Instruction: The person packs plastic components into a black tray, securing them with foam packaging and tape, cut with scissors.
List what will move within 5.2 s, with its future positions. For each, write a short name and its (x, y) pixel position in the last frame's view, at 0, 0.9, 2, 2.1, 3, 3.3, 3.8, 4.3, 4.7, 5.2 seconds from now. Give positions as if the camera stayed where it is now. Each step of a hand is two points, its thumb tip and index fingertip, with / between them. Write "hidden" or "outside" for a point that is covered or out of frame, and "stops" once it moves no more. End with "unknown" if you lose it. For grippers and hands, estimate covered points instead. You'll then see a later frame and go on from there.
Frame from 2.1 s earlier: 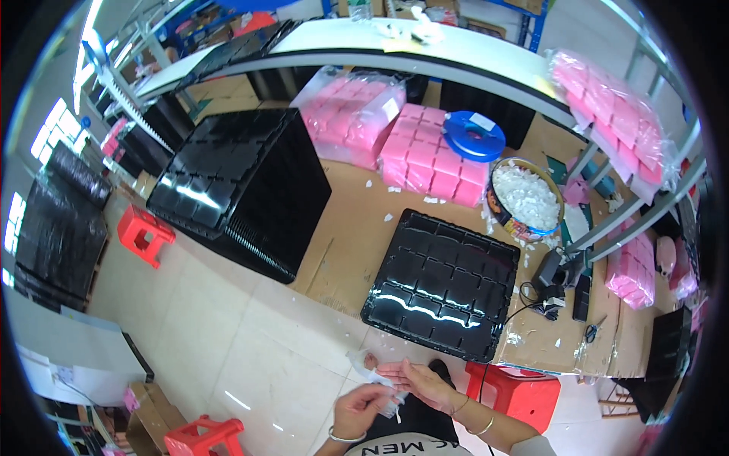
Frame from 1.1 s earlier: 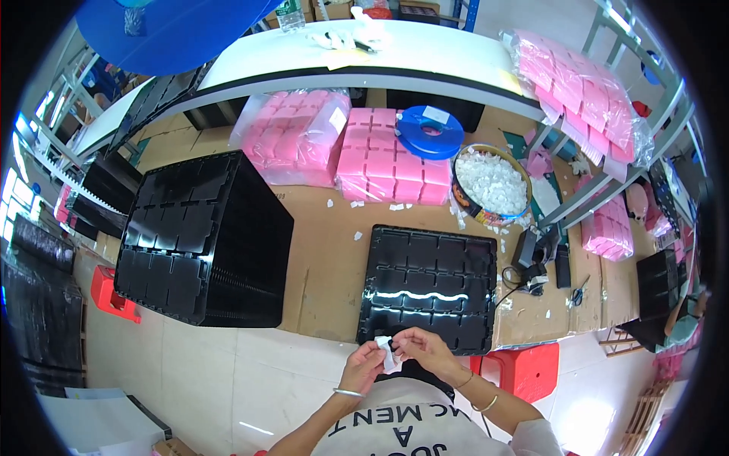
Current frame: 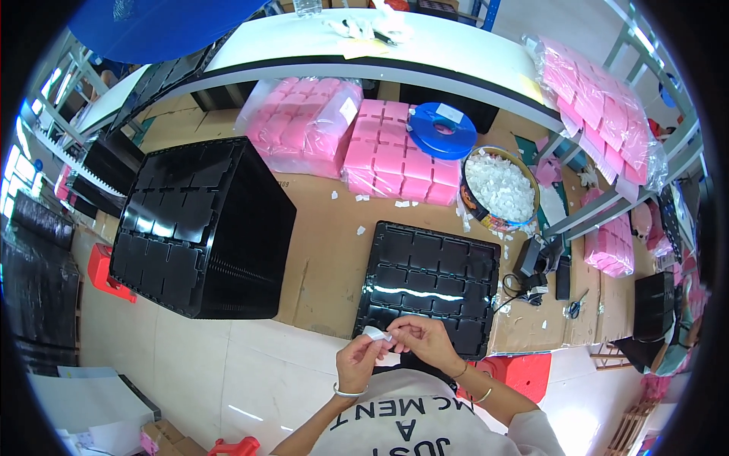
white adhesive tab strip: (378, 336) (370, 347) (336, 337) (340, 336) (345, 325) (349, 333) (356, 343) (348, 341) (348, 346) (347, 360)
left hand: (380, 341)/(383, 337) (361, 345)/(373, 350) (362, 356)/(333, 341) (366, 353)/(340, 338) (371, 343)/(344, 322) (370, 344)/(335, 323) (384, 352)/(347, 319) (348, 343)/(345, 334) (352, 349)/(350, 341) (348, 360)/(345, 355)
right hand: (395, 333)/(393, 330) (374, 339)/(369, 337) (394, 234)/(393, 231) (393, 234)/(391, 232) (401, 235)/(399, 232) (398, 297)/(393, 295) (369, 342)/(369, 341) (384, 347)/(381, 343) (370, 351)/(369, 345) (381, 330)/(382, 329)

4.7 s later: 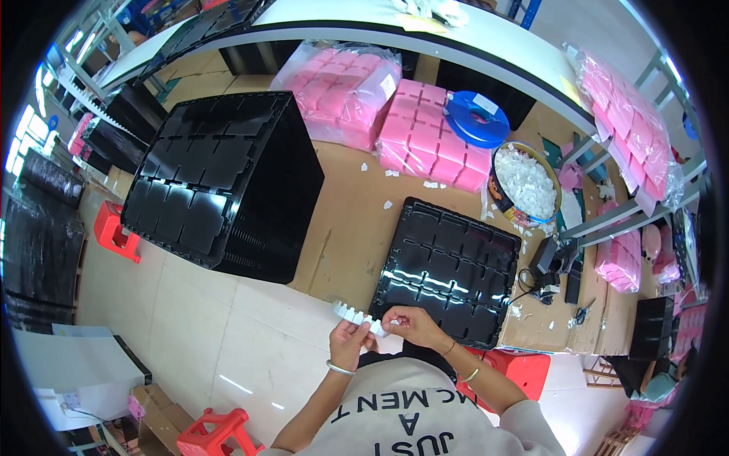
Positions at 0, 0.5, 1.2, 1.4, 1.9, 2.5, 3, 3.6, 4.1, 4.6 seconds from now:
white adhesive tab strip: (363, 320) (356, 337) (364, 316) (365, 316) (373, 319) (388, 320) (381, 324) (382, 322) stops
left hand: (367, 324)/(365, 316) (358, 336)/(354, 332) (377, 320)/(374, 318) (377, 319)/(375, 318) (378, 322)/(375, 315) (393, 321)/(393, 319) (389, 328)/(387, 321) (393, 327)/(390, 321) stops
right hand: (385, 327)/(384, 322) (397, 308)/(398, 307) (395, 305)/(396, 302) (395, 305)/(395, 302) (401, 322)/(401, 319) (409, 329)/(411, 324) (478, 333)/(480, 331) stops

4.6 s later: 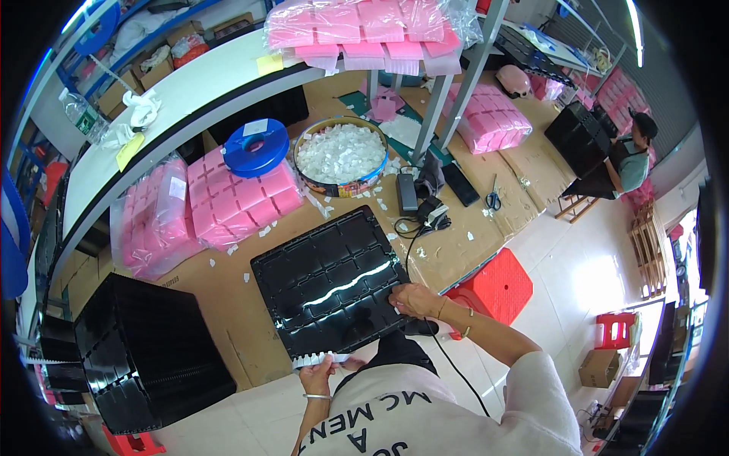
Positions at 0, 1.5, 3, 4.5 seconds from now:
white adhesive tab strip: (319, 359) (313, 374) (297, 363) (294, 365)
left hand: (328, 356)/(325, 354) (315, 369)/(316, 365) (299, 358)/(296, 359) (295, 358)/(290, 360)
right hand: (399, 307)/(397, 305) (331, 370)/(330, 365) (357, 227)/(355, 226) (346, 163)/(341, 160)

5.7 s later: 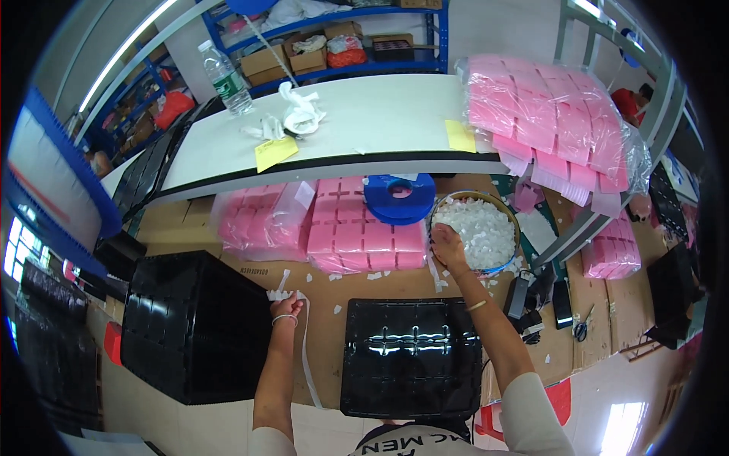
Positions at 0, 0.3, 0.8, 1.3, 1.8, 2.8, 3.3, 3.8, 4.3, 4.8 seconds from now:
white adhesive tab strip: (304, 325) (313, 317) (284, 315) (297, 317) (287, 320) (286, 326) (286, 332) stops
blue tape reel: (400, 195) (402, 196) (443, 228) (444, 172) (407, 90) (398, 105) stops
scissors: (582, 326) (582, 326) (582, 326) (582, 326) (582, 326) (582, 326) (582, 326) (582, 329) (571, 324) (455, 305)
left hand: (296, 292)/(290, 291) (291, 281)/(289, 280) (289, 313)/(277, 308) (303, 310)/(292, 303) (303, 326)/(295, 317) (298, 344)/(294, 337) (299, 354)/(299, 348) (314, 319)/(313, 315) (307, 252)/(297, 253) (364, 248)/(366, 256)
right hand: (432, 230)/(435, 225) (415, 204)/(438, 206) (472, 252)/(471, 243) (525, 210)/(505, 188) (428, 93)/(438, 92) (489, 153)/(490, 144) (558, 158)/(556, 159) (575, 333)/(583, 331) (573, 331)/(570, 321) (460, 326)/(452, 300)

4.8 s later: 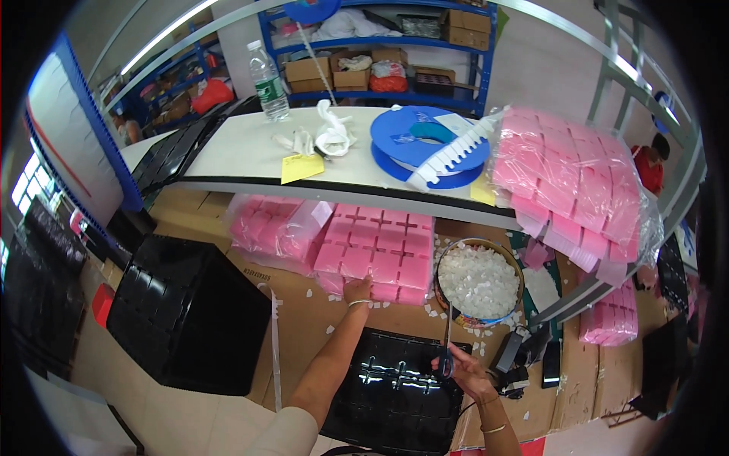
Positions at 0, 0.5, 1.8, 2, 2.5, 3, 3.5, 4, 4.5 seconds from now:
scissors: (447, 348) (417, 315) (380, 282) (380, 280) (351, 272) (338, 272) (328, 276) (423, 318) (415, 325)
bagged stack of pink foam: (376, 253) (361, 269) (358, 270) (357, 269) (356, 271) (355, 272) (359, 271) stops
left hand: (369, 274)/(369, 282) (338, 307)/(334, 308) (362, 298)/(362, 294) (364, 297)/(363, 294) (371, 301)/(367, 300) (372, 302)/(369, 300) (374, 302)/(370, 300) (371, 291)/(359, 279) (360, 286)/(351, 280)
right hand: (446, 369)/(444, 341) (423, 328)/(414, 320) (386, 288)/(384, 289) (383, 285)/(382, 285) (358, 274)/(357, 277) (342, 277)/(348, 279) (327, 281)/(327, 277) (419, 327)/(421, 311) (412, 336)/(408, 326)

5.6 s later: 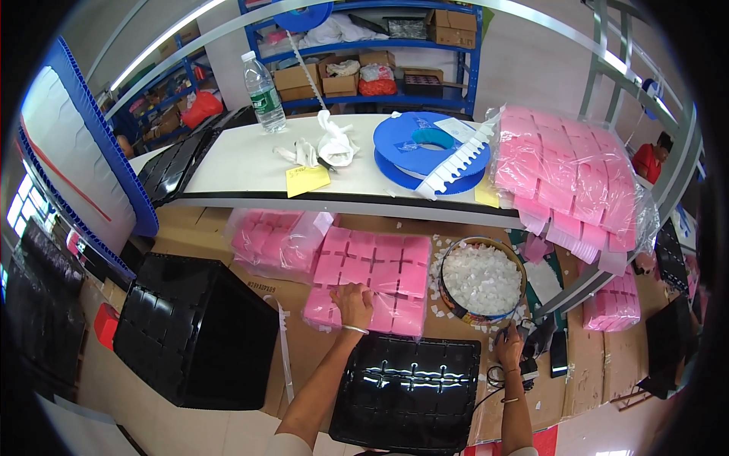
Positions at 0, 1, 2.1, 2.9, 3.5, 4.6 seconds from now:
scissors: (507, 333) (366, 252) (402, 276) (421, 262) (425, 313) (541, 389)
bagged stack of pink foam: (369, 282) (370, 281) (368, 285) (373, 289) (375, 274) (389, 270)
left hand: (368, 294)/(367, 292) (361, 316)/(361, 316) (393, 314)/(392, 305) (380, 369)/(384, 367) (318, 287)/(314, 292) (315, 294)/(316, 295)
right hand: (501, 335)/(510, 323) (379, 263)/(373, 250) (393, 298)/(408, 273) (425, 273)/(422, 252) (412, 317)/(426, 307) (540, 394)/(547, 384)

